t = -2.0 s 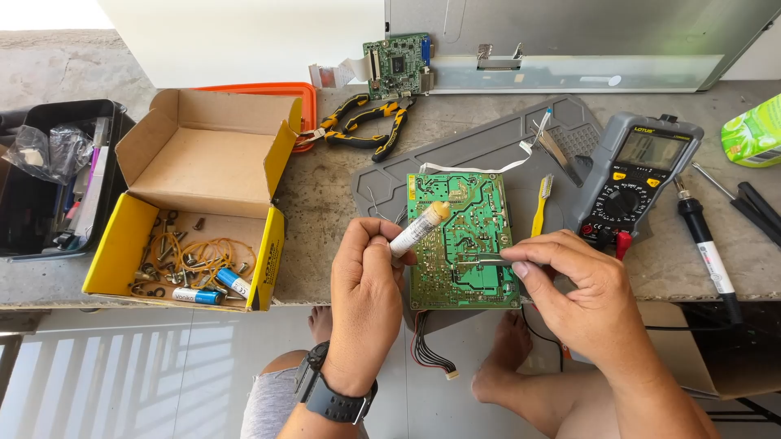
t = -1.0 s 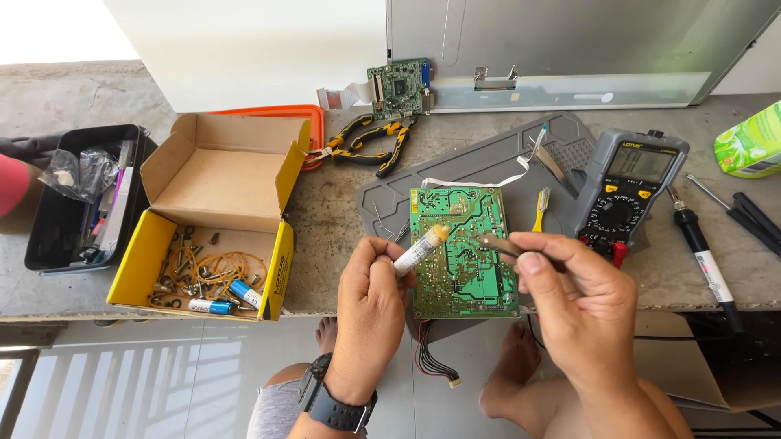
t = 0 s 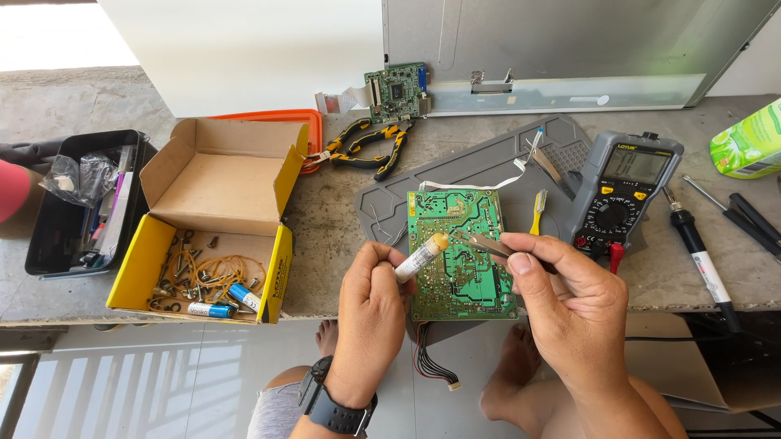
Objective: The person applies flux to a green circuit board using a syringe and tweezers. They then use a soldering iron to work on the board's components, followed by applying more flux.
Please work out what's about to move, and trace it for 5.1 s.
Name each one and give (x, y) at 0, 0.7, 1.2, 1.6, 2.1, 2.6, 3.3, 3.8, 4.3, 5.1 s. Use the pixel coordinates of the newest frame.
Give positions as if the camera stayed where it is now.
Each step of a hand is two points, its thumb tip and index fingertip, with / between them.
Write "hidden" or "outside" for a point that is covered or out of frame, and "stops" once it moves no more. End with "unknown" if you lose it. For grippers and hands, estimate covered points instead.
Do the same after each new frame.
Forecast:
flux syringe with yellow tip: (415, 263) (394, 243) (404, 243) (404, 245) (404, 246) (405, 247) (406, 246) (410, 249) (413, 258) (416, 264)
metal tweezers: (506, 251) (498, 266) (498, 269) (498, 270) (499, 270) (497, 271) (497, 271) (508, 263) (520, 250) (511, 249)
left hand: (384, 273)/(404, 273) (365, 255)/(385, 254) (370, 253)/(394, 250) (370, 254)/(394, 250) (371, 253)/(395, 249) (374, 254)/(396, 250) (374, 255)/(397, 250) (378, 256)/(401, 254) (385, 268)/(406, 266) (387, 273)/(409, 273)
right hand: (518, 260)/(508, 242) (514, 269)/(499, 259) (514, 270)/(498, 262) (515, 272)/(501, 264) (516, 271)/(503, 264) (513, 271)/(500, 265) (513, 271)/(499, 264) (523, 267)/(508, 257) (535, 255)/(524, 235) (526, 254)/(514, 234)

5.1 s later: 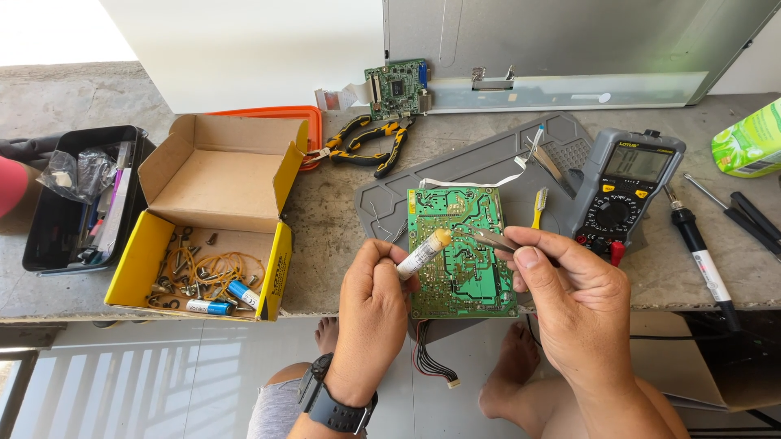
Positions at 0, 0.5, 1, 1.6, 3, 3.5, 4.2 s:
flux syringe with yellow tip: (415, 261) (416, 257) (384, 228) (392, 230) (396, 231) (400, 238) (412, 256)
metal tweezers: (510, 246) (509, 249) (504, 271) (496, 272) (497, 272) (507, 272) (512, 247)
left hand: (386, 271)/(408, 270) (387, 267)/(406, 267) (357, 245)/(378, 241) (365, 247)/(384, 241) (368, 247)/(387, 242) (375, 247)/(394, 244) (380, 254)/(402, 266)
right hand: (525, 251)/(514, 231) (524, 254)/(514, 235) (522, 275)/(507, 265) (513, 276)/(500, 267) (512, 276)/(500, 266) (522, 275)/(509, 267) (526, 254)/(515, 234)

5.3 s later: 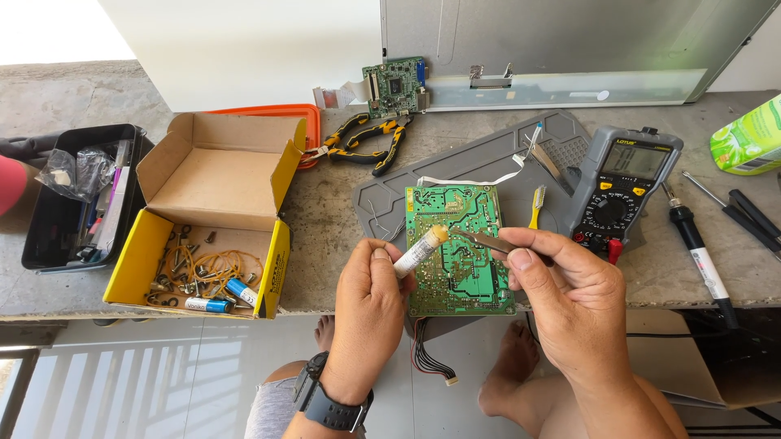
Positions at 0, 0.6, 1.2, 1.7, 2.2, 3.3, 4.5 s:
flux syringe with yellow tip: (412, 257) (374, 228) (381, 229) (384, 228) (386, 229) (388, 229) (430, 255)
metal tweezers: (504, 246) (505, 270) (494, 269) (495, 271) (494, 272) (494, 270) (528, 252)
left hand: (380, 253)/(400, 268) (349, 236)/(371, 241) (356, 237)/(376, 242) (357, 237)/(378, 243) (358, 237)/(380, 242) (360, 238)/(381, 242) (401, 251)/(418, 262)
right hand: (518, 253)/(506, 234) (520, 273)/(507, 261) (511, 271)/(499, 262) (512, 274)/(500, 264) (510, 275)/(498, 267) (512, 272)/(500, 264) (539, 257)/(530, 243)

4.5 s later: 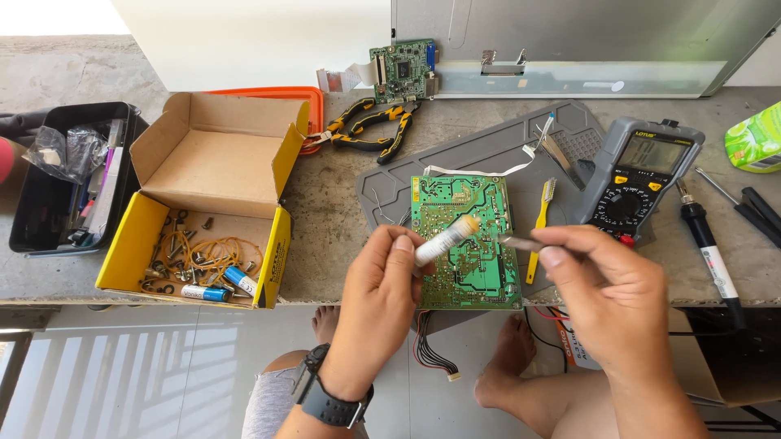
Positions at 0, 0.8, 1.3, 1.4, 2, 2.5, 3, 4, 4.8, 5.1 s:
flux syringe with yellow tip: (436, 246) (424, 250) (425, 251) (425, 251) (419, 242) (370, 210) (370, 209) (376, 209) (406, 239) (412, 248)
metal tweezers: (537, 246) (520, 236) (521, 238) (521, 238) (532, 246) (517, 274) (502, 271) (505, 268) (540, 242) (507, 239)
left hand: (406, 242)/(422, 254) (389, 247)/(412, 259) (391, 246)/(413, 259) (392, 246)/(413, 259) (385, 238)/(408, 253) (349, 226)/(365, 227) (351, 226)/(365, 225) (355, 228)/(369, 227) (374, 238)/(396, 252) (381, 244)/(402, 258)
right hand: (549, 251)/(539, 237) (536, 246)/(531, 224) (535, 246)/(529, 225) (536, 247)/(530, 226) (541, 250)/(535, 229) (535, 276)/(522, 268) (518, 273)/(507, 267) (524, 272)/(512, 259) (545, 251)/(543, 232) (522, 251)/(517, 234)

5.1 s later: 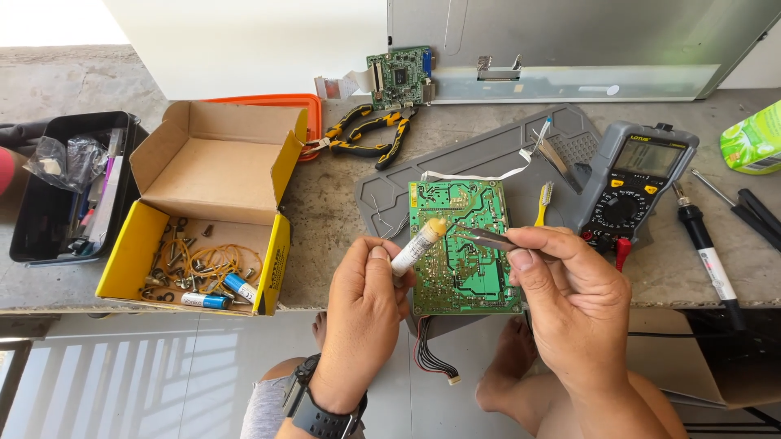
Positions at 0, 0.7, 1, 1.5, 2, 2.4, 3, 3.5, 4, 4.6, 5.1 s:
flux syringe with yellow tip: (411, 252) (406, 248) (381, 227) (394, 225) (393, 225) (344, 210) (357, 232) stops
metal tweezers: (505, 243) (512, 245) (491, 269) (493, 276) (491, 274) (499, 263) (556, 251) (557, 297) (512, 347) (446, 358) (442, 354)
black and white soldering iron: (704, 246) (704, 246) (704, 246) (704, 246) (704, 246) (704, 246) (704, 246) (704, 246) outside (517, 341) (522, 341)
left hand: (380, 249)/(401, 263) (372, 243)/(395, 257) (348, 236)/(374, 240) (359, 235)/(384, 240) (359, 235)/(382, 239) (352, 234)/(342, 214) (384, 274)/(348, 238) (564, 314)/(589, 313) (557, 358)/(535, 371) (517, 354)/(473, 371) (536, 373)/(478, 376)
right hand: (520, 255)/(515, 238) (524, 254)/(518, 238) (507, 270)/(495, 265) (509, 277)/(499, 270) (509, 276)/(497, 269) (520, 269)/(508, 257) (570, 274)/(587, 280) (664, 332)/(654, 325) outside outside (544, 431)/(578, 354)

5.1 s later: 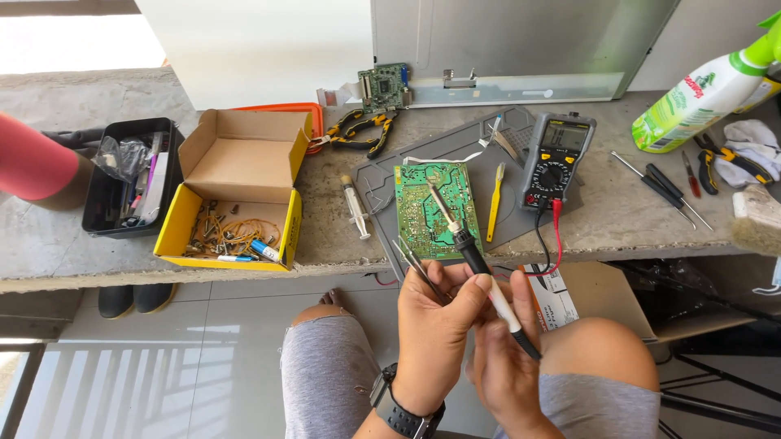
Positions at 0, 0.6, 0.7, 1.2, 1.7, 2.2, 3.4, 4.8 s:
metal tweezers: (421, 273) (368, 203) (373, 201) (382, 237) (376, 240) (389, 237) stops
black and white soldering iron: (480, 268) (538, 184) (523, 192) (533, 224) (526, 231) stops
left hand: (486, 279)/(447, 286) (369, 218)/(371, 199) (371, 215)/(372, 209) (401, 238)/(398, 237) (395, 240)/(388, 241) (406, 237)/(400, 238) stops
right hand: (498, 330)/(522, 278) (528, 188)/(538, 175) (517, 193)/(520, 185) (537, 212)/(530, 220) (525, 218)/(522, 224) (527, 215)/(524, 218) (523, 216)/(520, 220) (522, 215)/(517, 220)

